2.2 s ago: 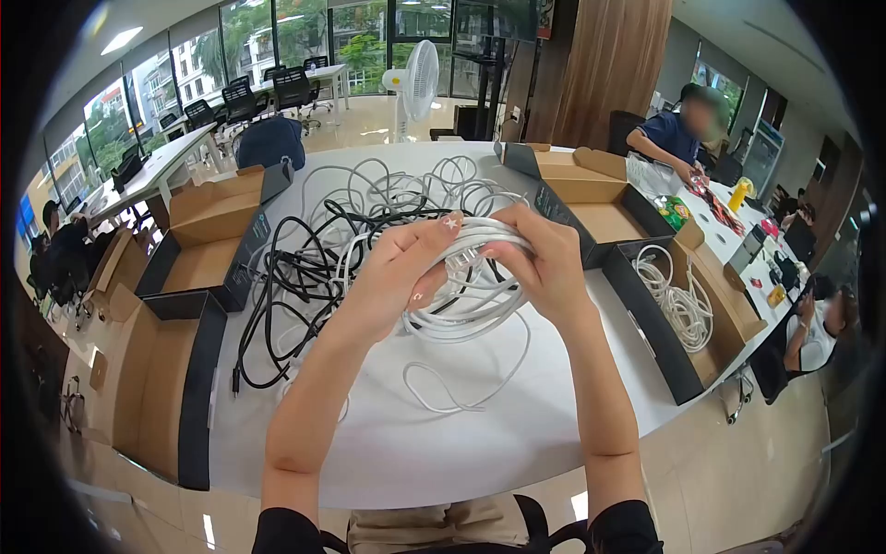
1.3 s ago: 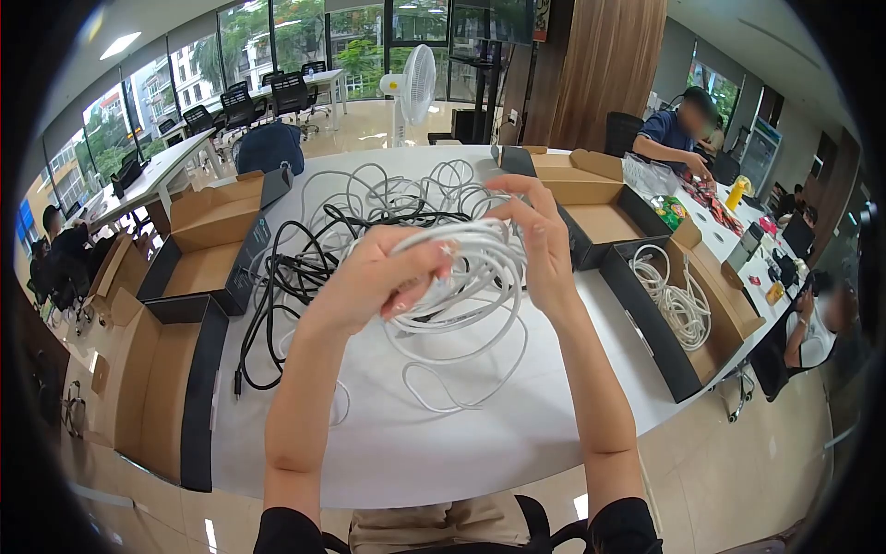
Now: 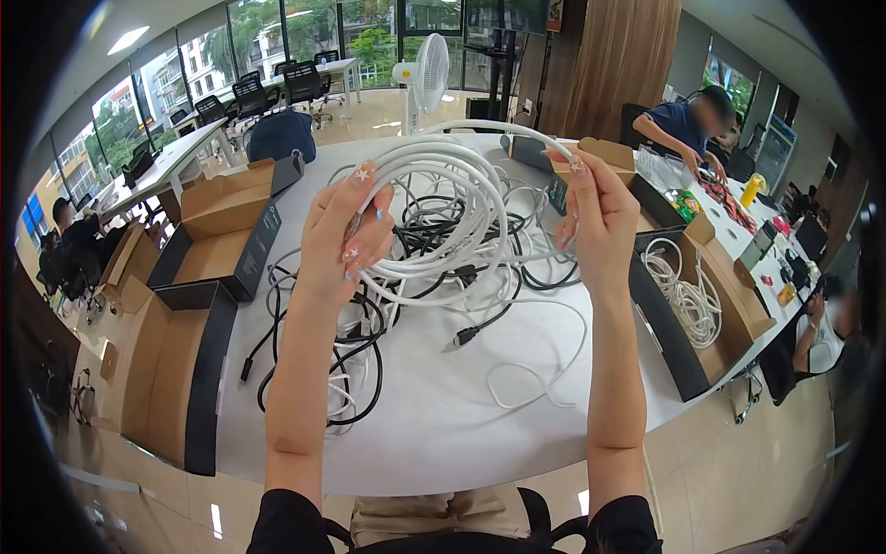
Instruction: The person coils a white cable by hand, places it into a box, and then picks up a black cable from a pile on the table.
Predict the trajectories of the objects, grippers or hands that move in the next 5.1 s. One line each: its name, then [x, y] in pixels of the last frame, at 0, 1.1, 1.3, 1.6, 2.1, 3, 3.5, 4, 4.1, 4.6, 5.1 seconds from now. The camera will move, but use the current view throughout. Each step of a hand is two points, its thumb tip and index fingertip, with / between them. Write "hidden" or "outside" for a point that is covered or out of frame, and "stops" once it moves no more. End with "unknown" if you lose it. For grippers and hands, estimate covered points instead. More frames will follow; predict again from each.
white coiled cable: [432, 219] [457, 212] [480, 224] [463, 277] [474, 277] [455, 248] [442, 266] [335, 217] [294, 206] [64, 362] [140, 232]
left hand: [353, 165]/[379, 211] [360, 195]/[408, 241] [393, 221]/[428, 265] [353, 266]/[458, 269] [477, 247]/[465, 254] [392, 235]/[433, 247] [444, 252]/[445, 244] [273, 162]/[289, 160] [212, 165]/[234, 152] [43, 304]/[49, 273] [88, 223]/[102, 214]
right hand: [580, 164]/[554, 158] [507, 207]/[520, 166] [520, 204]/[505, 192] [489, 244]/[498, 239] [482, 252]/[489, 210] [486, 216]/[473, 218] [468, 232]/[483, 223] [409, 303]/[399, 259] [404, 290]/[396, 252] [424, 214]/[426, 204] [395, 222]/[383, 210]

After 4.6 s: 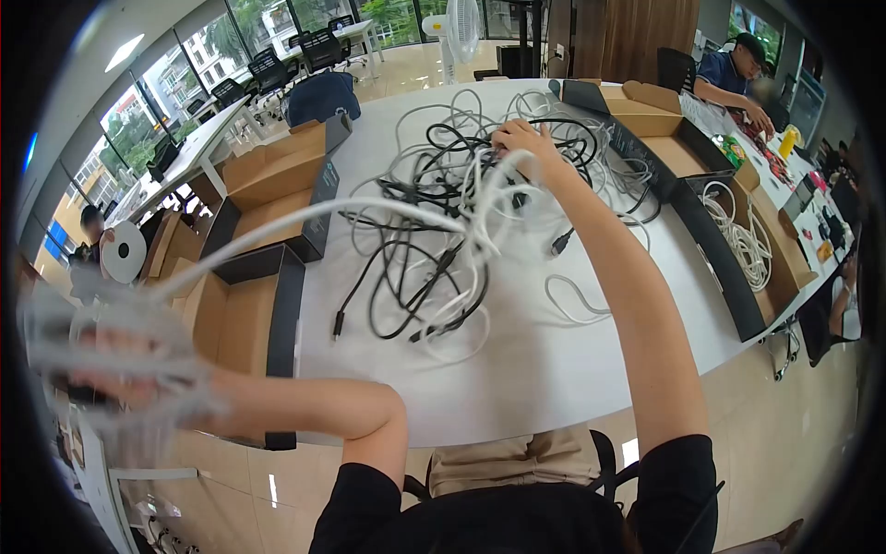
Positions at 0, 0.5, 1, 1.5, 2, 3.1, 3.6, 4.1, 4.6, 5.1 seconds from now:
white coiled cable: [122, 363] [225, 181] [424, 133] [544, 195] [503, 135] [528, 175] [534, 177] [539, 157] [548, 265] [527, 216]
left hand: [87, 301]/[91, 263] [146, 185]/[163, 173] [346, 81]/[363, 89] [530, 140]/[537, 156] [428, 84]/[458, 102] [539, 155]/[508, 95] [535, 142]/[524, 94] [497, 102]/[499, 85] [543, 194]/[536, 218] [496, 141]/[500, 184]
right hand: [501, 155]/[502, 146] [485, 162]/[469, 150] [543, 112]/[523, 128] [672, 82]/[644, 87] [629, 95]/[606, 93] [555, 160]/[553, 146] [602, 123]/[557, 140] [588, 136]/[567, 121] [549, 230]/[549, 206] [623, 171]/[623, 151]

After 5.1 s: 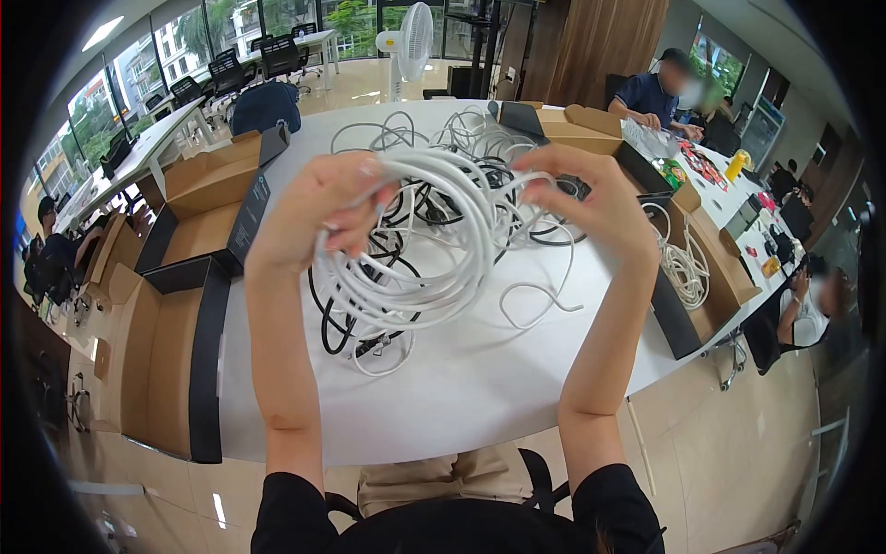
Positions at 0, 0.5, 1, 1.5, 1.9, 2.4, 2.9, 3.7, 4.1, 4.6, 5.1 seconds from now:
white coiled cable: [413, 238] [349, 170] [297, 129] [263, 138] [368, 198] [378, 184] [396, 164] [434, 162] [447, 158] [461, 200] [447, 234]
left hand: [374, 163]/[384, 206] [258, 111]/[278, 138] [237, 126]/[250, 137] [215, 130]/[234, 138] [301, 141]/[332, 178] [319, 130]/[344, 163] [323, 119]/[354, 145] [312, 139]/[376, 156] [343, 133]/[392, 154] [402, 187]/[434, 170] [450, 213]/[437, 209]
right hand: [523, 191]/[527, 171] [664, 119]/[636, 116] [737, 158]/[716, 139] [742, 185]/[718, 183] [496, 217]/[486, 148] [501, 153]/[479, 157] [499, 132]/[488, 124] [542, 130]/[486, 94] [548, 121]/[492, 101] [504, 168]/[499, 153] [456, 207]/[462, 169]

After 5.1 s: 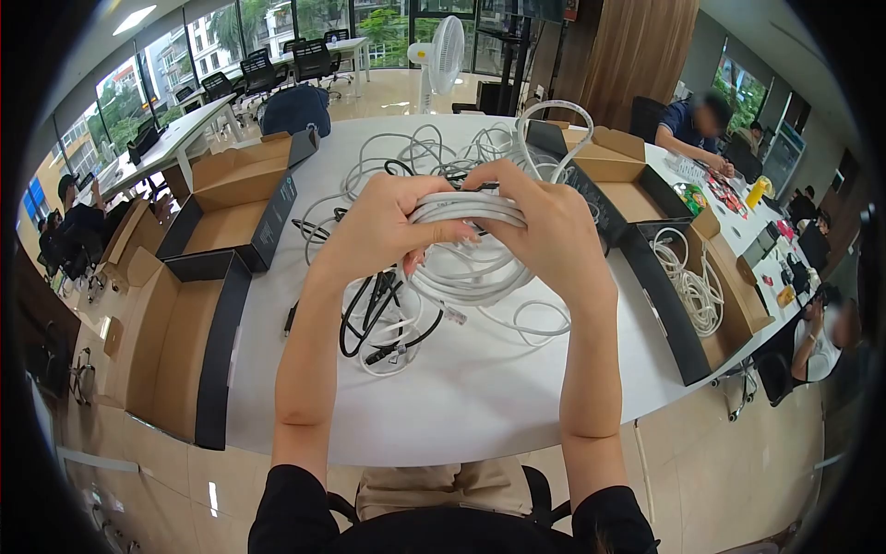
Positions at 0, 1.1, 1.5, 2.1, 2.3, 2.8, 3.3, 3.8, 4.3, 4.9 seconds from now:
white coiled cable: [468, 247] [456, 233] [455, 236] [467, 247] [479, 290] [451, 327] [347, 333] [382, 193] [428, 200] [467, 168]
left hand: [472, 227]/[460, 222] [448, 192]/[451, 188] [448, 198]/[451, 192] [450, 194]/[466, 190] [485, 237]/[499, 239] [459, 284]/[476, 281] [280, 299]/[356, 284] [306, 122]/[330, 151] [381, 142]/[399, 149] [385, 138]/[425, 151]
right hand: [478, 222]/[486, 186] [562, 158]/[544, 123] [573, 168]/[563, 115] [544, 155]/[549, 113] [552, 153]/[545, 115] [622, 144]/[627, 137] [689, 160]/[699, 168] [598, 164]/[612, 158] [552, 186]/[529, 160] [510, 152]/[492, 162]

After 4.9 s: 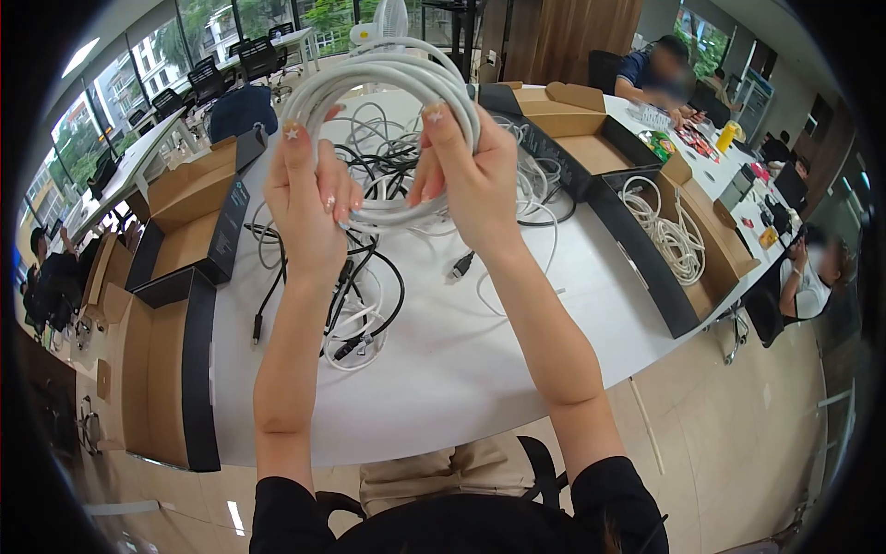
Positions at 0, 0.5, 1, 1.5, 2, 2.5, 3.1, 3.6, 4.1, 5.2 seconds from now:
white coiled cable: [382, 138] [406, 224] [380, 173] [383, 169] [359, 247] [392, 255] [351, 300] [340, 159] [377, 131] [309, 165]
left hand: [287, 125]/[336, 130] [368, 167]/[388, 156] [286, 112]/[322, 117] [293, 115]/[343, 116] [261, 160]/[356, 203] [376, 259]/[391, 251] [246, 310]/[302, 272] [260, 141]/[299, 134] [290, 127]/[335, 135] [262, 122]/[279, 98]
right hand: [425, 112]/[412, 126] [397, 186]/[413, 195] [420, 173]/[431, 63] [418, 143]/[417, 71] [392, 209]/[347, 126] [415, 286]/[404, 207] [443, 136]/[395, 181] [470, 86]/[432, 98] [437, 97]/[439, 70] [409, 207]/[409, 94]

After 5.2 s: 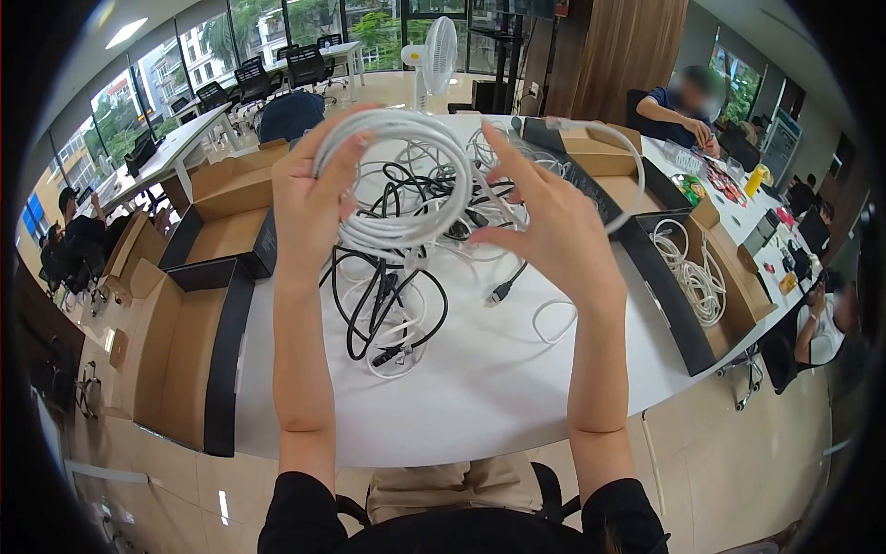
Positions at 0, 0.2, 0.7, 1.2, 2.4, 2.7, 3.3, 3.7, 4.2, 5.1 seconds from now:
white coiled cable: [396, 180] [376, 175] [391, 167] [409, 162] [511, 255] [475, 208] [424, 161] [478, 167] [459, 236] [485, 266]
left hand: [360, 133]/[371, 113] [329, 122]/[340, 107] [301, 120]/[329, 123] [317, 123]/[341, 133] [487, 201]/[500, 174] [393, 146]/[416, 109] [329, 128]/[353, 103] [397, 147]/[431, 142] [445, 187]/[445, 203] [474, 197]/[467, 246]
right hand: [478, 230]/[491, 132] [503, 198]/[503, 174] [555, 137]/[527, 165] [551, 139]/[549, 111] [638, 127]/[640, 118] [599, 135]/[602, 118] [497, 160]/[492, 127] [527, 150]/[532, 123] [480, 207]/[479, 174] [503, 232]/[487, 193]

